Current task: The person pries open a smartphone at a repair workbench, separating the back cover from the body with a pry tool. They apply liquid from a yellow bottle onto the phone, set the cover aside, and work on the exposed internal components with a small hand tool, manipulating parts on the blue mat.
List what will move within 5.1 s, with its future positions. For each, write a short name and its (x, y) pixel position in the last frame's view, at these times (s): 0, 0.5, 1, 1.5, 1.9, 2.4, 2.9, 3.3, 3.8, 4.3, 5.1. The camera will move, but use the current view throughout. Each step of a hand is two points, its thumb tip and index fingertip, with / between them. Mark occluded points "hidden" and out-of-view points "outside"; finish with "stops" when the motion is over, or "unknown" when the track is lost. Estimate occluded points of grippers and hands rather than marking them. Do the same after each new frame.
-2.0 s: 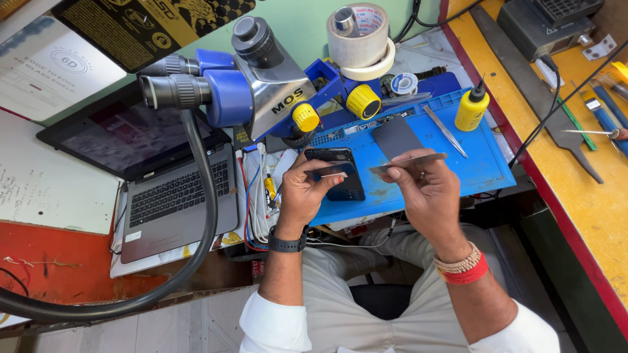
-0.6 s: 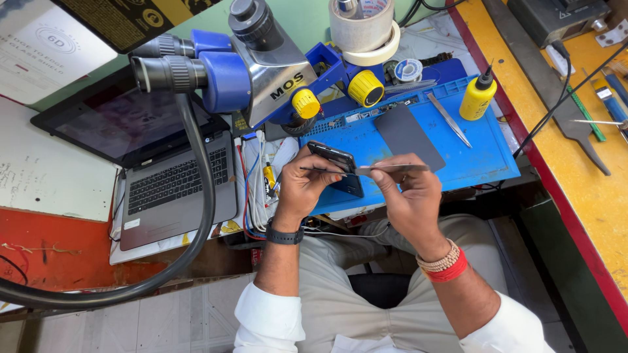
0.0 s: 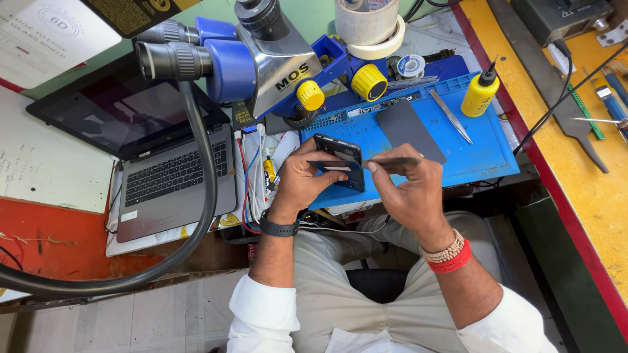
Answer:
black smartphone body: (341, 160) (340, 157) (336, 163) (333, 165) (331, 168) (331, 169) (330, 170) (333, 171) (331, 171) (334, 167) (335, 166)
black phone back cover: (334, 168) (333, 168) (334, 177) (329, 184) (325, 187) (326, 189) (326, 189) (327, 191) (327, 190) (329, 186) (330, 185)
thin metal pry tool: (394, 161) (394, 160) (397, 180) (394, 192) (394, 183) (396, 198) (396, 203) (398, 195) (395, 195) (392, 179) (394, 183)
left hand: (343, 174)/(343, 163) (346, 176)/(346, 164) (342, 183)/(343, 170) (339, 187)/(343, 174) (337, 187)/(342, 177) (338, 188)/(344, 179) (338, 189)/(347, 179) (339, 189)/(346, 178) (336, 188)/(345, 181) (342, 188)/(345, 175) (341, 188)/(346, 178)
right hand: (372, 162)/(376, 160) (372, 163)/(374, 164) (378, 179)/(382, 176) (375, 186)/(379, 186) (373, 182)/(379, 184) (377, 190)/(380, 190) (369, 193)/(377, 194) (373, 193)/(379, 190) (371, 187)/(379, 189) (369, 179)/(373, 178) (374, 181)/(378, 182)

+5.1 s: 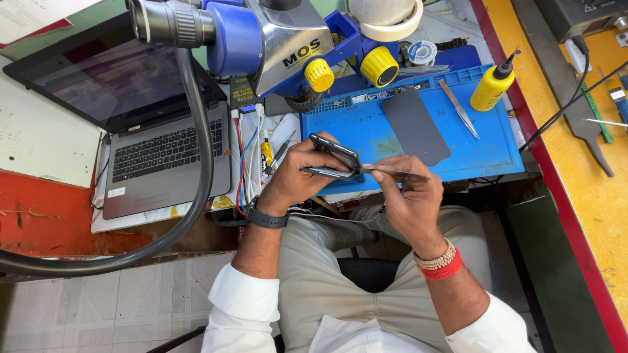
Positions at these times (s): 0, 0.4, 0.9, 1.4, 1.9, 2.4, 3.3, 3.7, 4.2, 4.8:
black smartphone body: (336, 153) (335, 152) (336, 150) (339, 147) (338, 149) (337, 149) (339, 170) (340, 177) (347, 183) (349, 184)
black phone back cover: (330, 173) (331, 171) (330, 170) (334, 168) (333, 169) (331, 169) (333, 191) (333, 198) (334, 200) (337, 203)
thin metal pry tool: (396, 174) (396, 183) (389, 177) (389, 169) (393, 166) (394, 166) (401, 204) (417, 205) (404, 212) (412, 213)
left hand: (341, 176)/(347, 166) (341, 178)/(346, 167) (343, 179)/(346, 167) (345, 179)/(345, 163) (344, 180)/(346, 164) (343, 178)/(346, 165) (344, 193)/(350, 181) (335, 200)/(349, 184) stops
right hand: (376, 171)/(380, 172) (373, 174)/(382, 177) (368, 175)/(375, 173) (371, 169)/(372, 166) (369, 169)/(373, 169) (368, 169)/(371, 168) (371, 191)/(376, 189) (394, 193)/(401, 194) (371, 200)/(378, 196) (380, 204)/(389, 202)

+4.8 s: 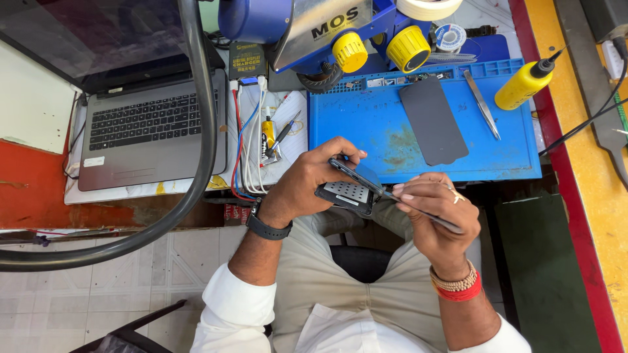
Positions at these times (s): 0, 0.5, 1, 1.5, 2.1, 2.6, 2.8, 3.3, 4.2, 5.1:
black smartphone body: (359, 176) (359, 169) (368, 173) (376, 179) (326, 126) (340, 158) (339, 161) (335, 162) (336, 177) (342, 165)
black phone back cover: (345, 196) (348, 189) (355, 195) (373, 193) (352, 135) (340, 141) (338, 145) (336, 148) (337, 157) (342, 150)
thin metal pry tool: (429, 215) (412, 207) (429, 206) (446, 209) (387, 190) (381, 170) (380, 174) (391, 174) (397, 173) hidden
left hand: (341, 193)/(360, 182) (352, 191)/(364, 180) (355, 193)/(364, 183) (351, 193)/(352, 187) (348, 155)/(351, 150) (345, 153)/(340, 144) (342, 157)/(317, 137) (336, 158)/(304, 129) (333, 175)/(298, 141) (334, 161)/(305, 145)
right hand: (394, 202)/(405, 201) (382, 189)/(393, 189) (400, 198)/(408, 196) (421, 199)/(426, 198) (363, 191)/(380, 163) (386, 168)/(379, 156) (387, 169)/(377, 157) (379, 157)/(371, 154) (378, 159)/(376, 155) (382, 154)/(381, 153)

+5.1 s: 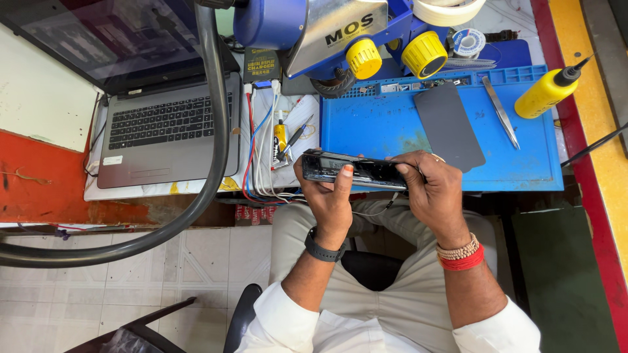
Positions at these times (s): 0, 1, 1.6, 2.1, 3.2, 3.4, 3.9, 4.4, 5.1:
black smartphone body: (355, 173) (358, 176) (359, 179) (356, 176) (366, 158) (364, 164) (356, 161) (352, 159) (339, 163)
black phone back cover: (355, 157) (361, 160) (363, 162) (360, 159) (378, 134) (401, 120) (435, 112) (458, 94) (495, 90)
thin metal pry tool: hidden hidden hidden hidden (417, 158) (427, 154) (455, 144) (483, 134) (518, 131)
left hand: (347, 168)/(318, 151) (351, 173)/(324, 152) (351, 178)/(325, 153) (348, 174)/(321, 146) (366, 163)/(344, 124) (358, 164)/(343, 125) (350, 168)/(335, 125) (345, 166)/(324, 124) (331, 170)/(310, 130)
right hand: (397, 162)/(395, 161) (403, 159)/(401, 161) (406, 156)/(404, 160) (402, 158)/(399, 155) (393, 147)/(400, 145) (410, 134)/(419, 137) (424, 129)/(432, 118) (442, 117)/(448, 107) (474, 110)/(485, 95)

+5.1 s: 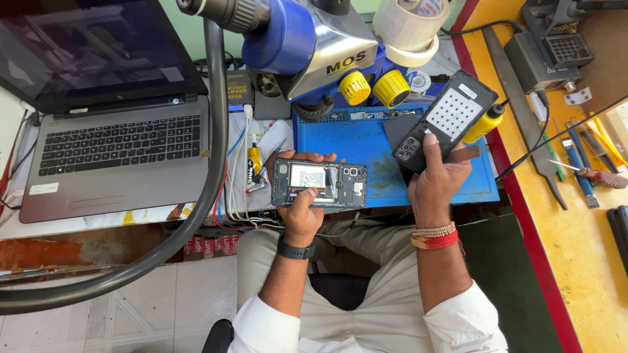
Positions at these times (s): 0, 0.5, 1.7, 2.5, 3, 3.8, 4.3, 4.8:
black smartphone body: (320, 183) (321, 179) (320, 182) (304, 175) (315, 178) (315, 170) (322, 168) (334, 168)
black phone back cover: (444, 121) (461, 146) (407, 154) stops
thin metal pry tool: (464, 154) (511, 165) (392, 179) (359, 177) hidden hidden (599, 246) (599, 246)
yellow squeeze bottle: (486, 123) (486, 123) (486, 123) (486, 123) (486, 123) (486, 123) (485, 117) (493, 96)
left hand: (312, 190)/(291, 152) (313, 186)/(290, 148) (316, 186)/(315, 166) (309, 173)/(312, 154) (311, 184)/(294, 153) (331, 167)/(289, 148) (314, 173)/(289, 149) (338, 204)/(302, 161)
right hand: (429, 136)/(437, 125) (474, 154)/(489, 136) (373, 181)/(381, 172) (362, 186)/(373, 180) (416, 203)/(425, 208) (534, 235)/(563, 228) (470, 125)/(519, 109) (476, 101)/(513, 89)

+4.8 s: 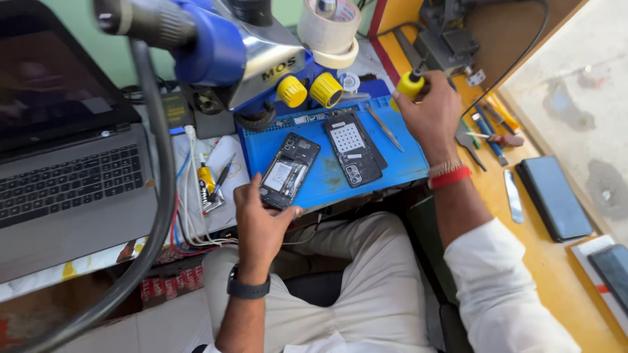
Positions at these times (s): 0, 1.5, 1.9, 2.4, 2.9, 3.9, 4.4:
black smartphone body: (289, 172) (302, 158) stops
yellow squeeze bottle: (408, 87) hidden (381, 37) (360, 48) (360, 48) hidden hidden
metal tweezers: (385, 127) (385, 127) (385, 127) (379, 122) (428, 136) hidden hidden
left hand: (299, 204)/(257, 171) (304, 195)/(288, 172) (312, 221)/(299, 201) (372, 323)/(370, 297) (387, 348)/(384, 328) outside (255, 218)/(257, 219)
right hand: (396, 94)/(422, 79) (343, 39)/(364, 22) (365, 43)/(378, 29) (385, 146)/(393, 141) (441, 144)/(443, 145) (445, 194)/(446, 193) (349, 289)/(349, 281)

